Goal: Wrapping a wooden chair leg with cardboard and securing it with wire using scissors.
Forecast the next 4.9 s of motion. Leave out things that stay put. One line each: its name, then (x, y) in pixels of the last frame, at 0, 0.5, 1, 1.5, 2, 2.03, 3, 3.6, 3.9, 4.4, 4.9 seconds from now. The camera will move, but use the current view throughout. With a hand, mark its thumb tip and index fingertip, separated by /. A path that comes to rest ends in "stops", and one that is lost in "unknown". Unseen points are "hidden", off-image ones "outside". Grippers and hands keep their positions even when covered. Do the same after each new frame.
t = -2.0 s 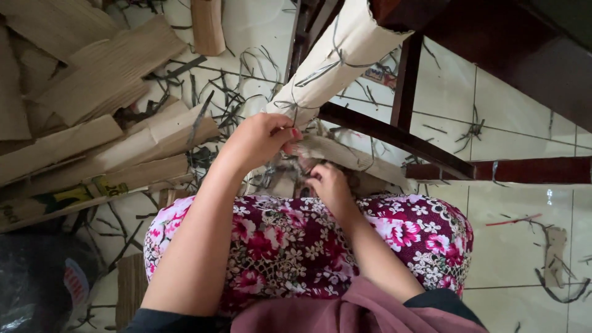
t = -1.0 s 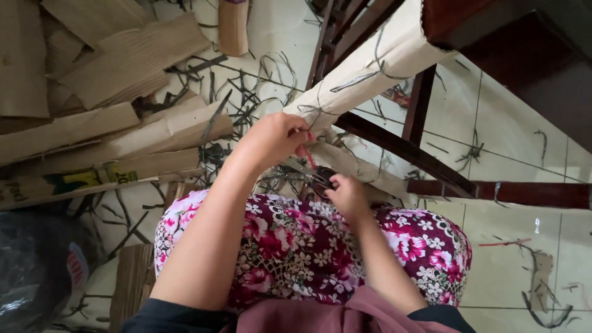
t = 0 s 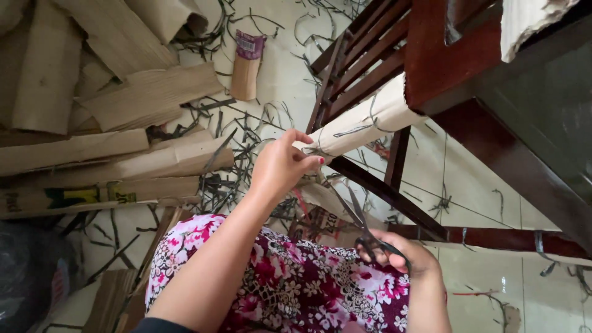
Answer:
black-handled scissors: (364, 228) (357, 216) (345, 217) (338, 213) (338, 201) (337, 200) (322, 219) (330, 223) (333, 225) (340, 229) (340, 229)
length of dark grey tying string: (313, 153) (314, 147) (309, 147) (308, 150) (307, 155) (307, 155) (277, 137) (282, 178) (312, 187) (314, 189) (322, 184)
left hand: (320, 163)/(309, 144) (315, 149)/(312, 146) (303, 146)/(307, 151) (303, 148)/(305, 152) (307, 155)/(308, 159) (307, 155)/(308, 159) (278, 163)/(274, 153) (280, 168)/(276, 159) (303, 187)/(305, 182) (291, 177)/(296, 184) (307, 177)/(293, 163)
right hand: (381, 250)/(358, 245) (388, 241)/(351, 238) (373, 241)/(338, 242) (364, 237)/(338, 241) (372, 210)/(327, 221) (370, 210)/(327, 221) (332, 225)/(336, 225) (292, 195)/(292, 191) (319, 187)/(317, 183) (330, 207)/(330, 187) (342, 196)/(340, 195)

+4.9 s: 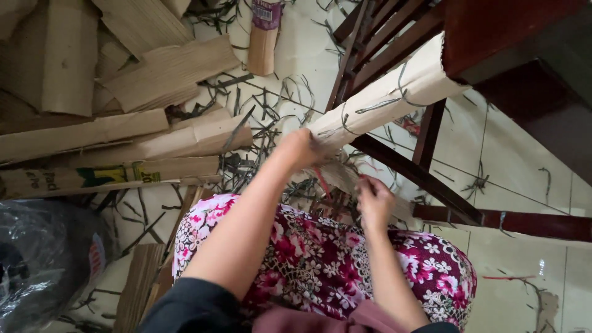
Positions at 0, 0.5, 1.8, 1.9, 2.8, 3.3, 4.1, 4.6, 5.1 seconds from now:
length of dark grey tying string: (342, 166) (354, 165) (329, 154) (329, 154) (308, 137) (312, 146) (322, 154) (319, 159) (324, 154)
left hand: (328, 160)/(313, 145) (323, 158)/(305, 133) (314, 124)/(297, 131) (317, 126)/(295, 131) (297, 122)/(305, 114) (292, 130)/(299, 123) (313, 150)/(312, 149) (318, 149)/(315, 151) (319, 151)/(318, 152)
right hand: (364, 180)/(361, 179) (366, 175)/(363, 179) (347, 163)/(351, 156) (361, 165)/(362, 162) (341, 153)/(337, 152) (344, 169)/(340, 166) (337, 171)/(342, 161) (325, 168)/(323, 163) (333, 165)/(335, 156)

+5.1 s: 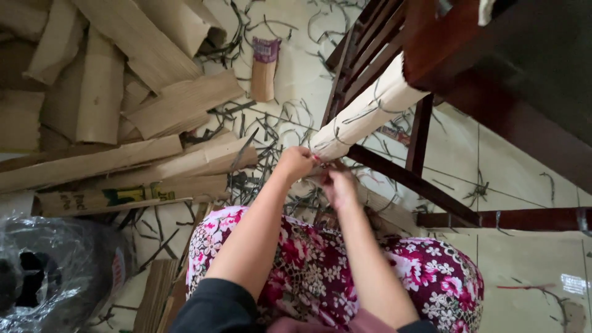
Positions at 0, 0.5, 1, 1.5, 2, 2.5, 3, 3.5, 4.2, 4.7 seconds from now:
left hand: (316, 160)/(315, 162) (315, 162)/(318, 160) (312, 169)/(310, 168) (321, 181)/(320, 176) (315, 169)/(313, 152) (321, 163)/(319, 158) (316, 158)/(312, 157) (308, 167)/(309, 164) (304, 162)/(307, 166) (308, 156)/(315, 154)
right hand: (330, 173)/(331, 164) (337, 174)/(339, 168) (318, 168)/(321, 159) (315, 181)/(318, 168) (317, 174)/(316, 170) (321, 160)/(323, 161) (319, 167)/(320, 162) (316, 171)/(313, 166) (323, 172)/(318, 164) (331, 175)/(331, 170)

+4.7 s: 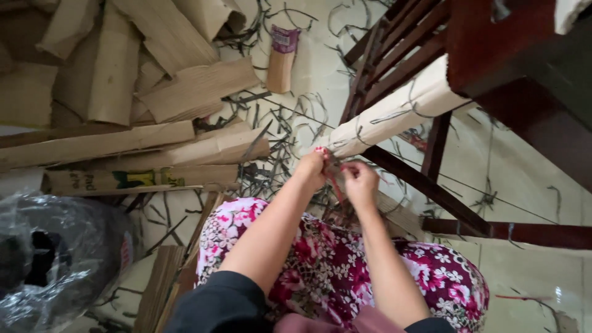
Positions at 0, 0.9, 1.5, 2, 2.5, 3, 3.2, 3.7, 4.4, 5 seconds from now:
length of dark grey tying string: (334, 164) (334, 155) (331, 152) (332, 155) (333, 153) (333, 154) (331, 153) (332, 152) (327, 146) (326, 145)
left hand: (320, 151)/(328, 151) (325, 151)/(331, 150) (328, 152)/(323, 154) (330, 156)/(325, 155) (328, 157)/(327, 153) (326, 155)/(328, 153) (326, 156)/(327, 153) (326, 155)/(328, 153) (324, 145)/(318, 133) (323, 151)/(320, 139)
right hand: (344, 172)/(344, 167) (341, 170)/(338, 165) (329, 166)/(325, 163) (339, 159)/(332, 159) (334, 158)/(334, 157) (336, 159)/(336, 159) (333, 156)/(333, 155) (334, 158)/(333, 155) (345, 160)/(352, 160) (327, 151)/(332, 161)

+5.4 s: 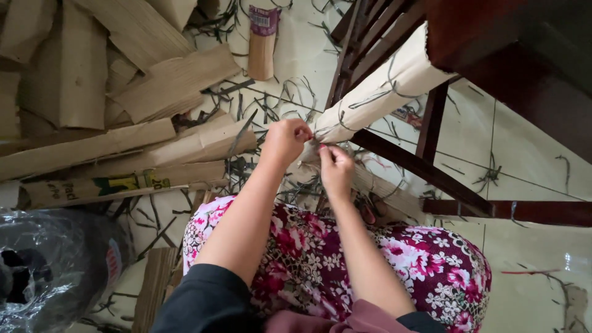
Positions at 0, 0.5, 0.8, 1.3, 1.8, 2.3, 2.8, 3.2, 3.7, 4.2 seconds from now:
black-handled scissors: (365, 207) (366, 203) (367, 201) (367, 199) (361, 206) (338, 181) (354, 194) (379, 193) (372, 191) (372, 191)
length of dark grey tying string: (315, 142) (331, 155) (328, 151) (325, 153) (317, 157) (315, 156) (308, 161) (300, 147) (288, 130) (273, 117)
left hand: (306, 138)/(311, 135) (331, 155)/(324, 151) (331, 158)/(327, 152) (328, 155)/(326, 158) (312, 162)/(314, 162) (315, 162)/(319, 164) (303, 167)/(309, 165) (297, 175)/(300, 172) (290, 150)/(293, 140) (270, 135)/(269, 119)
right hand: (322, 150)/(317, 153) (336, 161)/(332, 163) (353, 184)/(352, 186) (373, 216)/(379, 211) (362, 226)/(360, 213) (355, 190)/(348, 202) (361, 213)/(365, 216) (383, 206)/(382, 213) (307, 191)/(303, 181) (299, 138)/(297, 113)

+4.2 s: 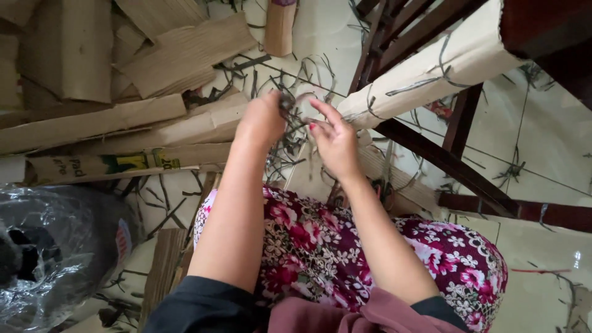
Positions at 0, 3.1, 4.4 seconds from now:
folded cardboard strip with teal print: hidden (164, 280) (185, 259)
right hand: (313, 125)/(313, 97) (256, 193)/(243, 197) (190, 265)/(173, 258)

